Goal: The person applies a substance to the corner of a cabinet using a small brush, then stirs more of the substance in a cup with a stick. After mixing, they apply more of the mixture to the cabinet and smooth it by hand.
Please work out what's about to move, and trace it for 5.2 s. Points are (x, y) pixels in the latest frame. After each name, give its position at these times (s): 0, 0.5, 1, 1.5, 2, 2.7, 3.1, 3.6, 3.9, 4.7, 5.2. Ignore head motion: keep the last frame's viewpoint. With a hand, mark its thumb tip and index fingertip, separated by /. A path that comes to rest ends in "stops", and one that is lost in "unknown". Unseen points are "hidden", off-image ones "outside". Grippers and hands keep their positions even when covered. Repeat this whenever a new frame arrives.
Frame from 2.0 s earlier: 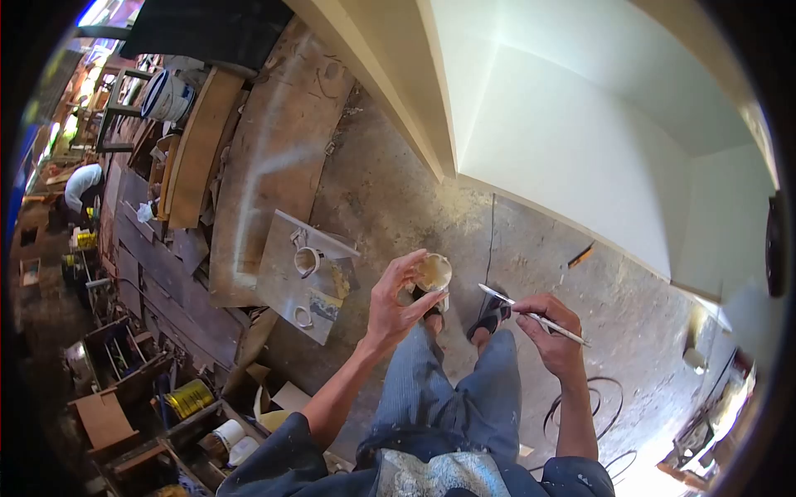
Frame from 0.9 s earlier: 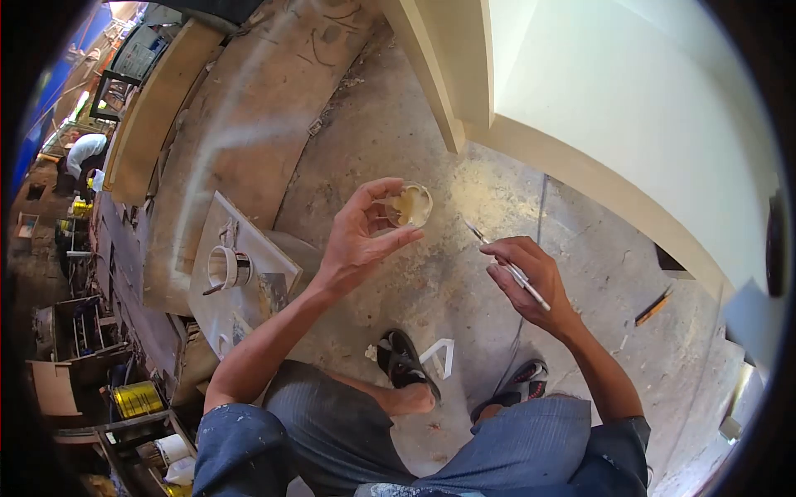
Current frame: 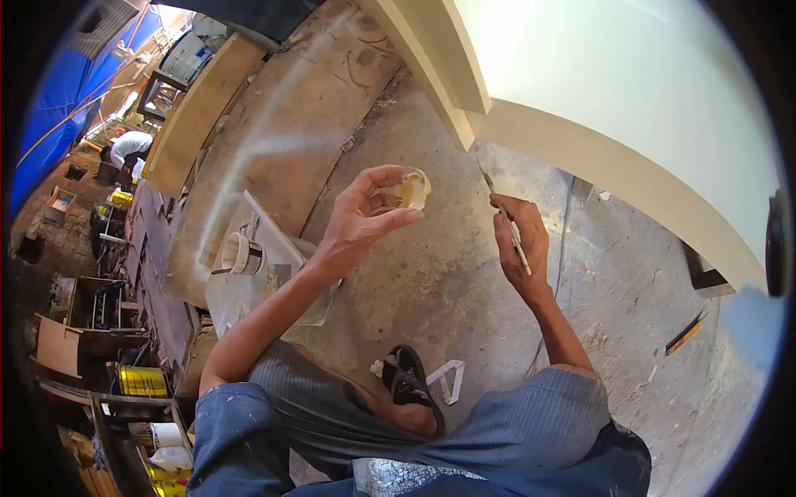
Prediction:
small clear cup of cream paint: (409, 190) (427, 177) (416, 179) (415, 185) (416, 186) stops
thin white paintbrush: (505, 220) (505, 206) (499, 180) (493, 173) (491, 172) (494, 173) (492, 173) (491, 172) (494, 174) (493, 178) (494, 184)
left hand: (415, 215)/(405, 172) (433, 198)/(422, 160) (421, 200)/(414, 165) (420, 207)/(411, 169) unknown
right hand: (500, 218)/(496, 198) (499, 208)/(490, 187) (493, 175)/(481, 158) (485, 168)/(475, 150) (483, 165)/(473, 147) (485, 167)/(475, 149) (484, 167)/(474, 151) (483, 167)/(472, 148) (486, 168)/(475, 154) (486, 172)/(476, 157) (489, 178)/(478, 166)

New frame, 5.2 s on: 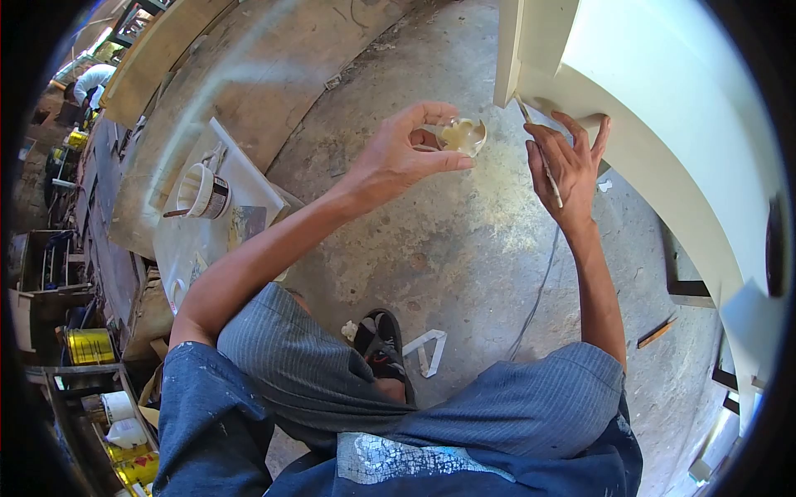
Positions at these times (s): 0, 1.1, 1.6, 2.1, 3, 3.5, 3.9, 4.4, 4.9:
small clear cup of cream paint: (464, 137) (463, 140) (474, 148) (491, 173) (486, 169) (472, 165) stops
thin white paintbrush: (541, 150) (539, 153) (566, 163) (559, 182) (602, 192) (551, 148) (548, 136) stops
left hand: (468, 164)/(458, 117) (469, 166)/(459, 119) (475, 177)/(468, 127) (494, 209)/(491, 151) (490, 197)/(481, 148) (480, 194)/(463, 145) (473, 193)/(459, 147) stops
right hand: (535, 143)/(529, 127) (534, 146)/(528, 130) (560, 157)/(555, 151) (524, 179)/(528, 174) (587, 187)/(581, 182) (547, 142)/(536, 119) (545, 132)/(535, 105) (543, 127)/(532, 99) (542, 127)/(532, 99)

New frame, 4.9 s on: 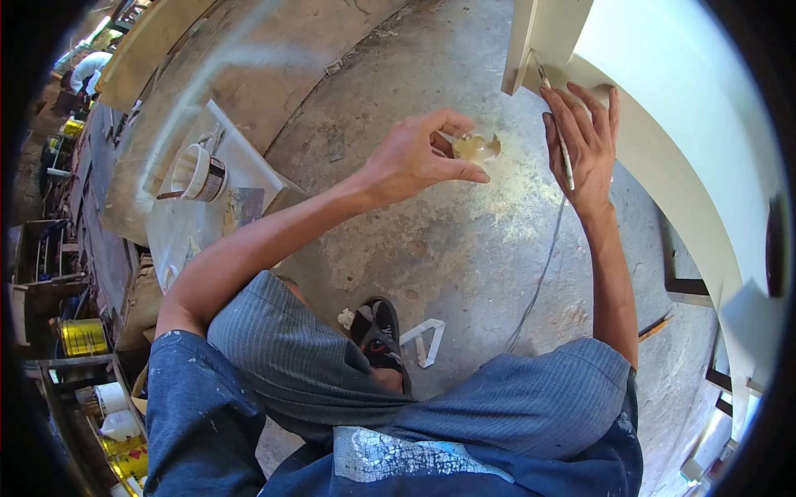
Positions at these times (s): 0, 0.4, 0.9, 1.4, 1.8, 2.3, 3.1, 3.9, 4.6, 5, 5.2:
thin white paintbrush: (556, 119) (556, 121) (548, 131) (542, 140) (542, 148) (550, 142) (546, 143) (549, 141) (545, 135) (544, 137) (557, 154)
right hand: (553, 115)/(544, 86) (551, 118)/(543, 88) (544, 128)/(536, 102) (539, 138)/(531, 113) (539, 147)/(531, 124) (547, 141)/(542, 115) (542, 142)/(538, 117) (545, 142)/(542, 114) (543, 134)/(541, 106) (539, 137)/(539, 110) (548, 146)/(549, 123)

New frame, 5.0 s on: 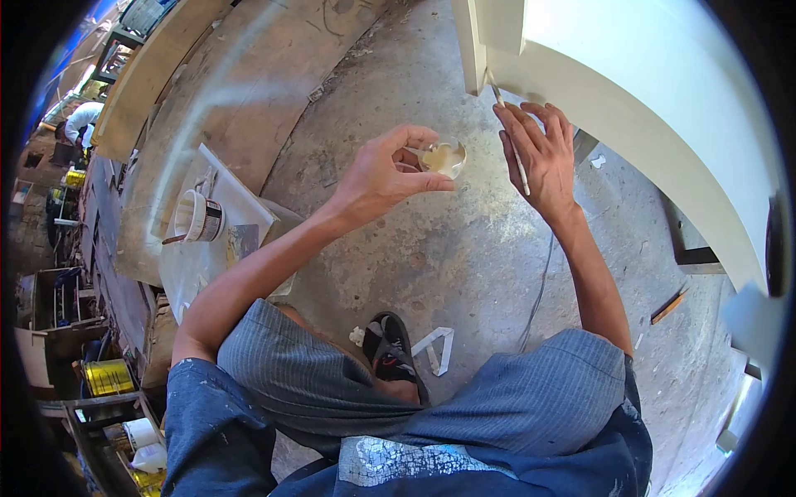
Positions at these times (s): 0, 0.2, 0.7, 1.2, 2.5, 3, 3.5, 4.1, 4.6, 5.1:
small clear cup of cream paint: (443, 160) (444, 160) (459, 170) (457, 167) (433, 155) stops
thin white paintbrush: (511, 132) (526, 146) (525, 166) (560, 170) (558, 111) (548, 114) (545, 105) (545, 107) (537, 117) (530, 129)
left hand: (450, 185)/(438, 142) (448, 185)/(437, 143) (464, 203)/(449, 149) (460, 198)/(460, 141) (440, 183)/(436, 134) stops
right hand: (508, 133)/(501, 106) (516, 140)/(511, 117) (498, 167)/(495, 162) (542, 168)/(528, 163) (553, 103)/(538, 89) (539, 106)/(528, 89) (537, 99)/(526, 83) (537, 98)/(526, 82) (526, 112)/(520, 90) (518, 126)/(514, 105)

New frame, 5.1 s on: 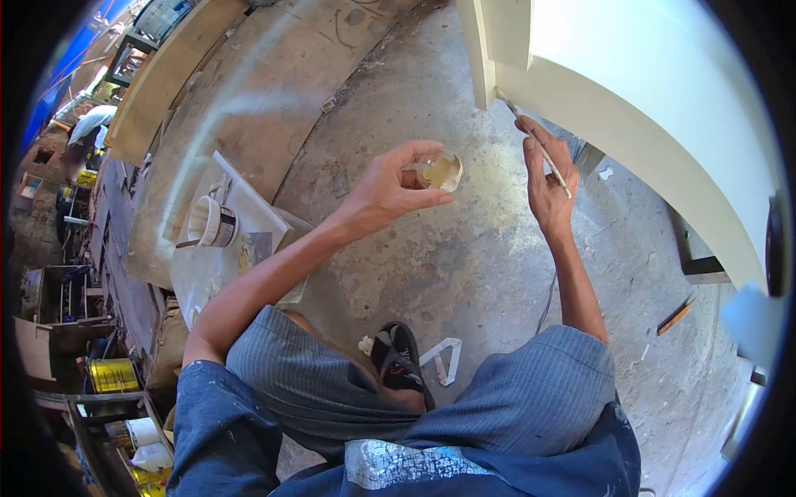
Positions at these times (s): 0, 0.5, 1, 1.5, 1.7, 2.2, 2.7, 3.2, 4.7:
small clear cup of cream paint: (442, 173) (441, 172) (440, 172) (436, 167) (434, 167) (429, 168) (425, 167) (434, 168) (419, 147)
thin white paintbrush: (537, 143) (531, 150) (537, 172) (537, 156) (545, 144) (546, 125) (539, 147) (548, 201) (505, 175)
left hand: (446, 198)/(443, 152) (447, 196)/(441, 151) (447, 196)/(440, 151) (445, 196)/(439, 149) (444, 196)/(437, 149) (439, 196)/(431, 147) (435, 198)/(430, 148) (440, 195)/(437, 148) (429, 171)/(421, 128)
right hand: (526, 140)/(522, 119) (521, 148)/(519, 128) (524, 162)/(524, 151) (530, 148)/(514, 101) (532, 139)/(511, 83) (528, 119)/(506, 64) (517, 142)/(505, 100) (536, 195)/(533, 186) (509, 170)/(505, 162)

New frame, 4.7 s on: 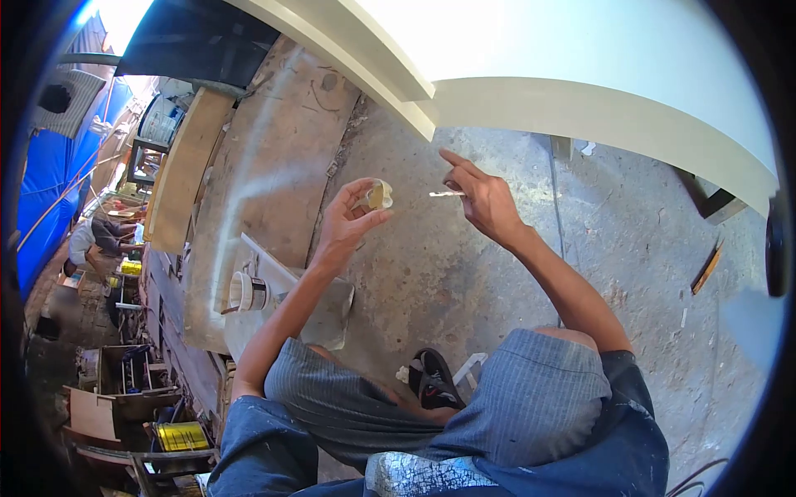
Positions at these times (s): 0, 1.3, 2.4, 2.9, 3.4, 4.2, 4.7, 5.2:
thin white paintbrush: (458, 194) (462, 177) (488, 207) (449, 200) (440, 197) stops
right hand: (461, 188)/(454, 183) (460, 177)/(448, 150) (471, 196)/(475, 203) (446, 206)/(439, 185) (437, 206)/(431, 184) (436, 205)/(430, 182) stops

